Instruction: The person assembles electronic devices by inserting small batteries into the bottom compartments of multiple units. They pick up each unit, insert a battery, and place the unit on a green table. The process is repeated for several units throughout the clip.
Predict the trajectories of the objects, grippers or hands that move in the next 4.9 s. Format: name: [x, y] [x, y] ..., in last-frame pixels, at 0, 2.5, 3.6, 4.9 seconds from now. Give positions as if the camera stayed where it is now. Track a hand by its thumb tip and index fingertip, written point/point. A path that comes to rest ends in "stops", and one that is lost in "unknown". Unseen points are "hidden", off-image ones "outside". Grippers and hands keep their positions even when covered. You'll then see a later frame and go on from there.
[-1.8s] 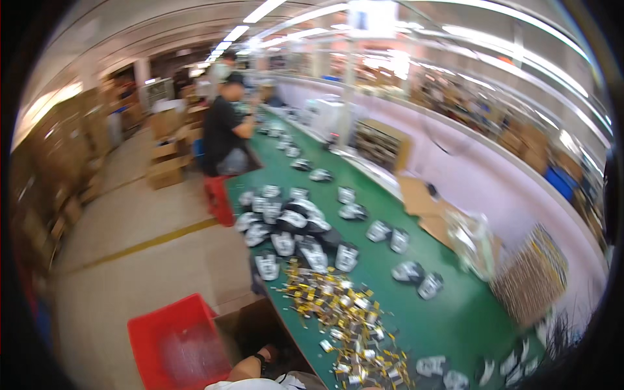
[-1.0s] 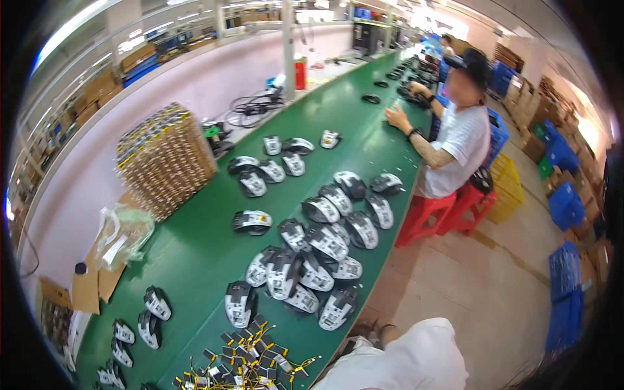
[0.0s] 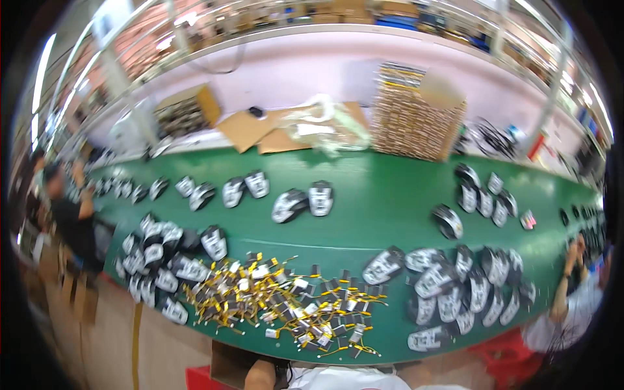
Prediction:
black and silver mouse with battery: [448, 221] [448, 221] hidden [332, 303]
pair of black and silver mice: [504, 208] [504, 208] hidden [379, 296]
left hand: [287, 341]/[289, 342] [265, 134]/[281, 109] [470, 235]/[471, 225] [318, 292]/[330, 255]
right hand: [404, 327]/[400, 331] [544, 223]/[544, 221] [508, 220]/[511, 209] [356, 293]/[343, 247]

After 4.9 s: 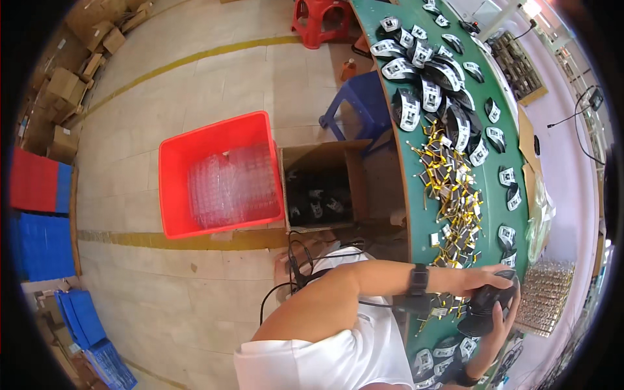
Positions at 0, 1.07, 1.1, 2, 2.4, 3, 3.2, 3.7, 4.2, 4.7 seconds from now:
black and silver mouse with battery: [492, 292] [494, 371] [490, 375] [459, 384] [452, 384] [458, 380] stops
pair of black and silver mice: [480, 318] outside outside outside outside stops
black and silver mouse: [491, 363] [491, 363] [491, 363] [491, 363] [491, 363] [491, 363] [491, 363] [482, 369] [490, 347] [497, 321]
black and silver mouse: [499, 363] [499, 363] [499, 363] [499, 363] [499, 363] [499, 363] [499, 363] [504, 361] [496, 368] [495, 350]
left hand: [509, 283]/[515, 276] [476, 362]/[490, 354] [470, 366]/[486, 362] [442, 371]/[456, 383] [435, 370]/[451, 384] [433, 378]/outside [447, 378]/[463, 386] [469, 370]/[482, 370] [458, 371]/[470, 371] [498, 331]/[506, 320]
right hand: [501, 306]/[518, 282] outside outside outside outside [472, 372]/[477, 376] [475, 379]/[481, 382] [486, 363]/[499, 362] [482, 364]/[488, 367] [487, 353]/[493, 350]

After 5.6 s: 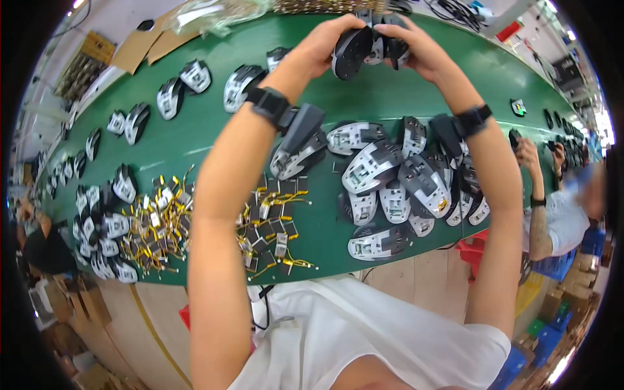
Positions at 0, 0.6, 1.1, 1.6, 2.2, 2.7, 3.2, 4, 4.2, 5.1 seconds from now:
black and silver mouse: [351, 53] [285, 244] [275, 222] [266, 227] stops
black and silver mouse: [394, 41] [328, 230] [327, 221] [329, 235] stops
black and silver mouse: [371, 37] [308, 202] [302, 196] [291, 200] [291, 200] [291, 200] [291, 200] hidden hidden hidden
black and silver mouse: [243, 88] [243, 88] [243, 88] [258, 82] [227, 188] [230, 212] stops
black and silver mouse: [278, 58] [278, 58] [278, 58] [275, 64] [295, 116] [314, 183] [319, 184] stops
black and silver mouse: [171, 98] [171, 98] [171, 98] [171, 98] [171, 98] [171, 98] [209, 93] [200, 194] stops
black and silver mouse: [195, 76] [195, 76] [195, 76] [195, 76] [195, 76] [195, 76] [223, 62] [254, 156] stops
black and silver mouse: [137, 123] [137, 123] [137, 123] [137, 123] [137, 123] [137, 123] [137, 123] [137, 123] [159, 104] [192, 290]
left hand: [358, 22]/[367, 37] [303, 241]/[290, 193] [286, 225]/[269, 187] [278, 89]/[260, 62] [238, 204]/[227, 163] [224, 108]/[210, 84] [217, 108]/[208, 82] [161, 103]/[146, 85] [178, 97]/[159, 89] [158, 286]/[181, 253]
right hand: [379, 29]/[378, 23] [313, 245]/[314, 189] [309, 244]/[310, 198] [283, 90]/[297, 63] [309, 137]/[285, 99] [326, 186]/[315, 144] [224, 75]/[221, 49] [215, 142]/[205, 124] [193, 121]/[187, 107] [268, 280]/[260, 276]

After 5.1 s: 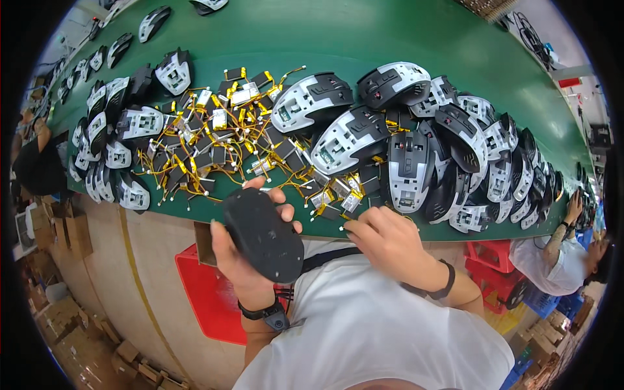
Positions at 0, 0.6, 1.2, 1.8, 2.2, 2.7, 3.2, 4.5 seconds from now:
black and silver mouse: [263, 235] [334, 189] [348, 175] [348, 186] [341, 190] [347, 181] [354, 190] [391, 153]
small battery with yellow wires: hidden hidden [395, 223] [392, 210] [388, 203] [383, 203] hidden [418, 181]
left hand: [208, 222]/[257, 176] [285, 176]/[289, 140] [346, 175]/[267, 139] [370, 194]/[270, 158] [363, 195]/[252, 159] [345, 182]/[257, 144] [367, 197]/[275, 160] [327, 157]/[346, 96]
right hand: [357, 235]/[354, 228] [367, 229]/[374, 224] [372, 217]/[379, 217] [363, 207]/[371, 208] [369, 201]/[364, 182] [367, 204]/[354, 193] [367, 205]/[354, 198] [414, 201]/[426, 173]

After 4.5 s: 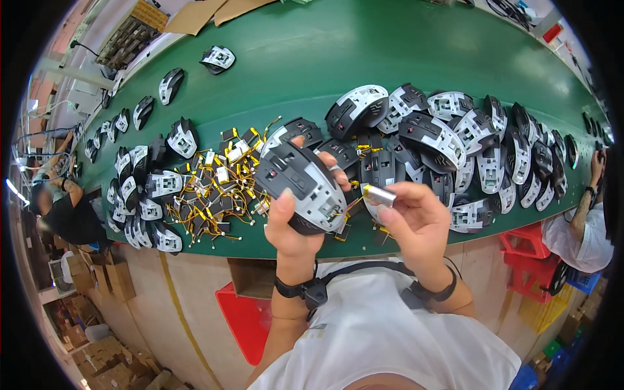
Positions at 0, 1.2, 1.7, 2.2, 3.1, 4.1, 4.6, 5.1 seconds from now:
black and silver mouse: [301, 187] [306, 195] [305, 193] [314, 197] [315, 198] [304, 203] [306, 200] [322, 207]
small battery with yellow wires: [378, 196] [370, 184] [358, 207] [342, 223] [344, 218] [345, 212] [344, 206] [362, 232]
left hand: [279, 196]/[300, 140] [284, 187]/[311, 145] [285, 187]/[306, 146] [284, 187]/[318, 150] [298, 206]/[306, 144] [291, 220]/[286, 148] [287, 215]/[281, 145] [310, 228]/[317, 144]
right hand: [379, 215]/[384, 187] [365, 204]/[357, 171] [359, 218]/[355, 198] [373, 237]/[360, 222] [363, 224]/[366, 213] [358, 208]/[362, 198] [350, 216]/[358, 206] [358, 226]/[365, 192]

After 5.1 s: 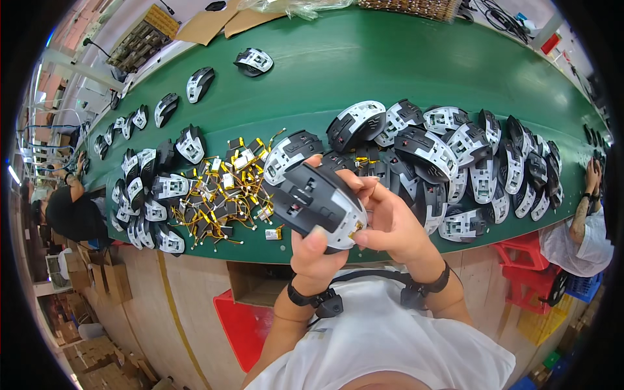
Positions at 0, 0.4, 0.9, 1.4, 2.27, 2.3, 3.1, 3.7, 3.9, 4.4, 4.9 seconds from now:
black and silver mouse: [318, 206] [314, 196] [324, 196] [325, 70] [337, 73] stops
black and silver mouse: [253, 61] [253, 61] [253, 61] [253, 61] [271, 69] [269, 71] [255, 60] [344, 228] [339, 207] [301, 215] [304, 218]
small battery with yellow wires: [355, 232] [343, 221] [354, 225] [326, 82] [332, 82] stops
left hand: [308, 227]/[317, 153] [288, 205]/[315, 146] [313, 206]/[332, 144] [329, 54]/[317, 58] [278, 62]/[255, 50] [276, 63]/[253, 51] [239, 54]/[244, 47] [315, 231]/[349, 207] [306, 210]/[337, 194] [292, 229]/[310, 179] [256, 223]/[302, 168]
right hand: [352, 230]/[360, 199] [347, 231]/[363, 210] [350, 234]/[367, 212] [376, 263]/[373, 246] [394, 258]/[401, 250] [394, 257]/[401, 250] [410, 257]/[417, 251] [390, 233]/[401, 224] [377, 232]/[381, 217] [371, 239]/[370, 231] [356, 241]/[360, 232]

